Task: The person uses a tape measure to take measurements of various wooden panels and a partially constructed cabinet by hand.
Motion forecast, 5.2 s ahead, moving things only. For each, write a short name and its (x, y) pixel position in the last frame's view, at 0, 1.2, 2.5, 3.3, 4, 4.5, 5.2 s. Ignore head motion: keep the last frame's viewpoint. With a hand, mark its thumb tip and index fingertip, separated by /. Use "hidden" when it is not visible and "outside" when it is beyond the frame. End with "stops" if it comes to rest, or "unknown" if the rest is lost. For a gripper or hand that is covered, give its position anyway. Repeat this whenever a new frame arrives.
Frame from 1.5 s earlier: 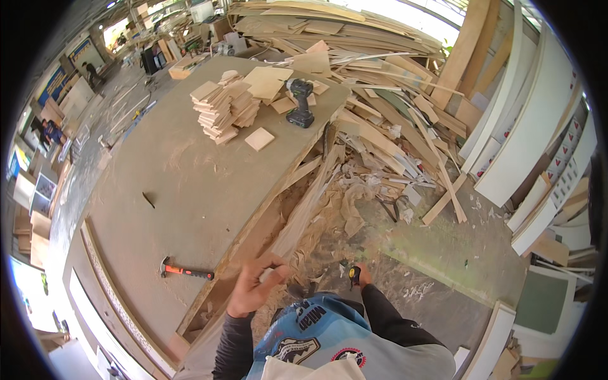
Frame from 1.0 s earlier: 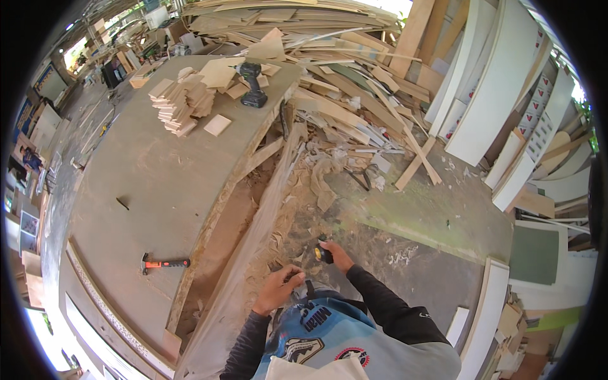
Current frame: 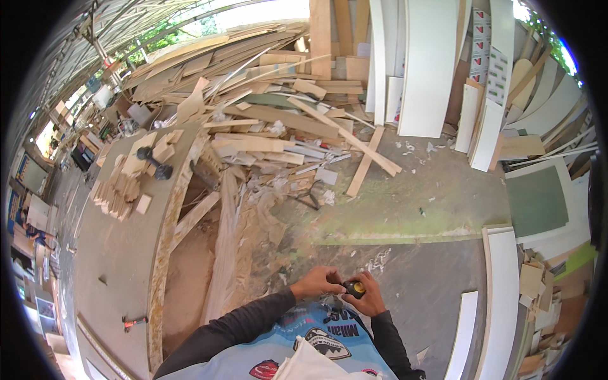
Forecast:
black and yellow tape measure: (354, 289) (443, 209) (421, 209) (332, 225) (256, 246) (185, 354) outside
left hand: (342, 291)/(339, 285) (408, 142)/(404, 135) (326, 259)/(326, 262) (293, 358)/(295, 358) (111, 335)/(110, 334) (182, 363)/(182, 364) outside
right hand: (344, 295)/(351, 281) (435, 222)/(435, 221) (415, 212)/(416, 208) (325, 231)/(326, 228) (249, 250)/(253, 245) (193, 359)/(182, 358) outside

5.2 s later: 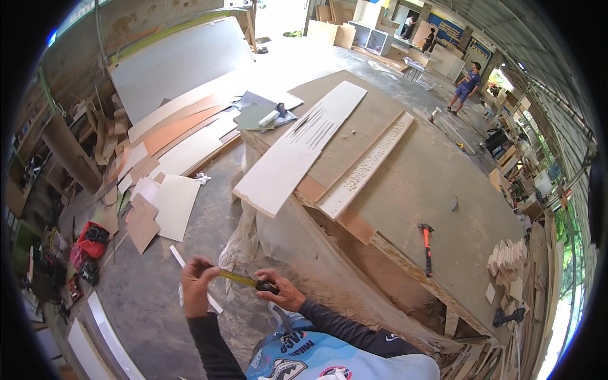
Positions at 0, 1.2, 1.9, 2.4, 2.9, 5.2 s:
black and yellow tape measure: (267, 288) (193, 153) (209, 113) (239, 84) (254, 89) (353, 61)
left hand: (216, 269)/(209, 265) (132, 105)/(133, 104) (180, 40)/(177, 31) (223, 26)/(221, 20) (263, 49)/(262, 50) (336, 64)/(335, 66)
right hand: (259, 295)/(258, 275) (190, 149)/(193, 148) (212, 108)/(215, 110) (243, 81)/(245, 83) (261, 85)/(263, 88) (356, 60)/(356, 62)

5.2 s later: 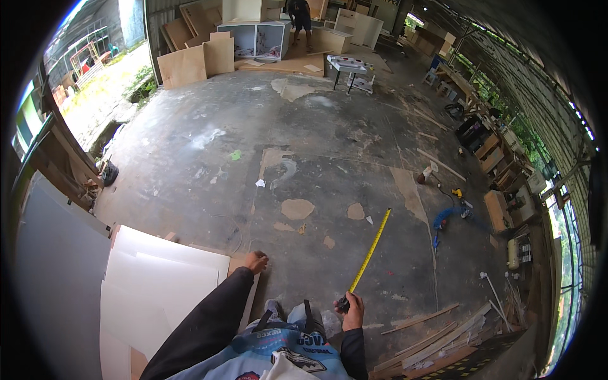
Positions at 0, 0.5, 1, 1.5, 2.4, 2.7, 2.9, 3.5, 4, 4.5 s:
black and yellow tape measure: (344, 304) (332, 207) (319, 121) (306, 92) (280, 49) (271, 47) (274, 47) (264, 37) (267, 33) (267, 26)
left hand: (269, 259)/(268, 260) (269, 201)/(269, 206) (233, 173)/(231, 176) (228, 113)/(227, 117) (216, 100)/(215, 103) (214, 86)/(212, 89) (225, 68)/(225, 70) (262, 35)/(265, 37) (266, 33)/(268, 33) (266, 29)/(268, 29)
right hand: (350, 293)/(349, 293) (333, 197)/(333, 199) (315, 116)/(317, 118) (305, 86)/(306, 90) (280, 45)/(280, 47) (271, 44)/(272, 46) (273, 45)/(275, 47) (262, 36)/(264, 37) (264, 30)/(267, 32) (266, 23)/(267, 24)

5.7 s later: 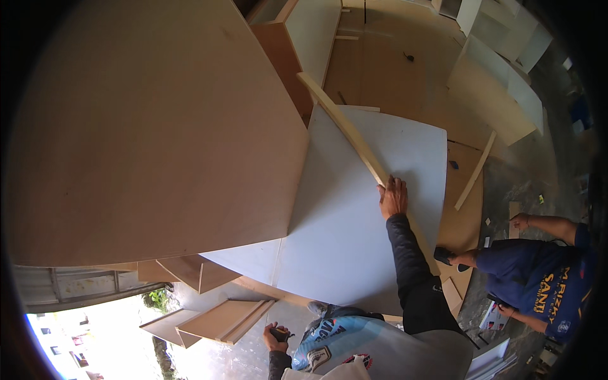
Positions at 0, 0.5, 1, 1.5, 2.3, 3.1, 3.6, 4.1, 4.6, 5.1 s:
black and yellow tape measure: (279, 333) (288, 335) (299, 344) (295, 341) hidden hidden hidden hidden hidden hidden
long thin wooden strip: (372, 164) (380, 144) (362, 141) (437, 185) stops
left hand: (269, 324)/(275, 323) (278, 325)/(283, 323) (289, 335)/(294, 334) (288, 332)/(294, 330) (291, 328)/(295, 325) (311, 334)/(310, 331) (307, 324)/(308, 321) (304, 324)/(305, 321) (304, 326)/(305, 323) (306, 330)/(306, 327)
right hand: (380, 186)/(389, 177) (358, 146)/(365, 136) (347, 150)/(347, 134) (345, 58)/(315, 62) unknown

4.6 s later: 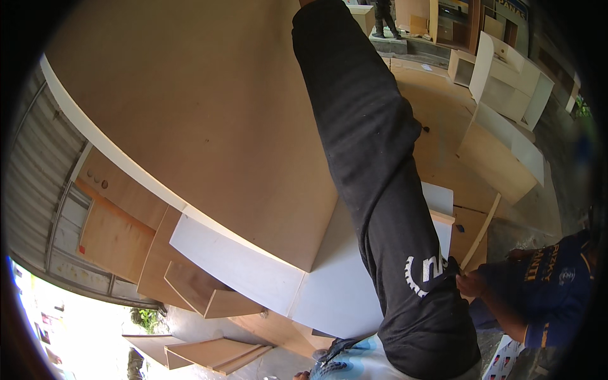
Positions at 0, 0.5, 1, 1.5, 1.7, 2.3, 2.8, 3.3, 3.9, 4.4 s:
right hand: outside outside (414, 73)/(394, 51) (350, 59)/(309, 68) (356, 60)/(314, 69) (360, 67)/(318, 76) (365, 73)/(322, 84) (369, 93)/(328, 105) (378, 131)/(346, 142) (380, 172)/(355, 182)

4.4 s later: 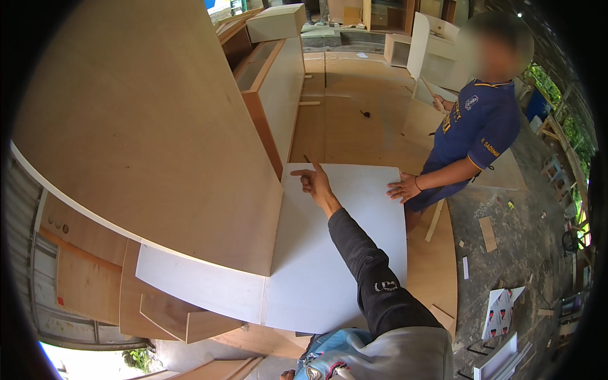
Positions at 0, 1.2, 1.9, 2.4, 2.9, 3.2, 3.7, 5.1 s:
left hand: (294, 366)/(294, 365) (302, 375)/(304, 375) (304, 376)/(304, 374) (302, 374)/(301, 373) (301, 373)/(303, 372) (300, 372)/(300, 372) (299, 370)/(298, 370) (303, 373)/(303, 371)
right hand: (314, 159)/(292, 175) (296, 123)/(271, 129) (225, 113)/(241, 89) (224, 118)/(242, 93) (223, 119)/(244, 92) (223, 117)/(243, 92) (226, 111)/(238, 92) (244, 76)/(232, 84)

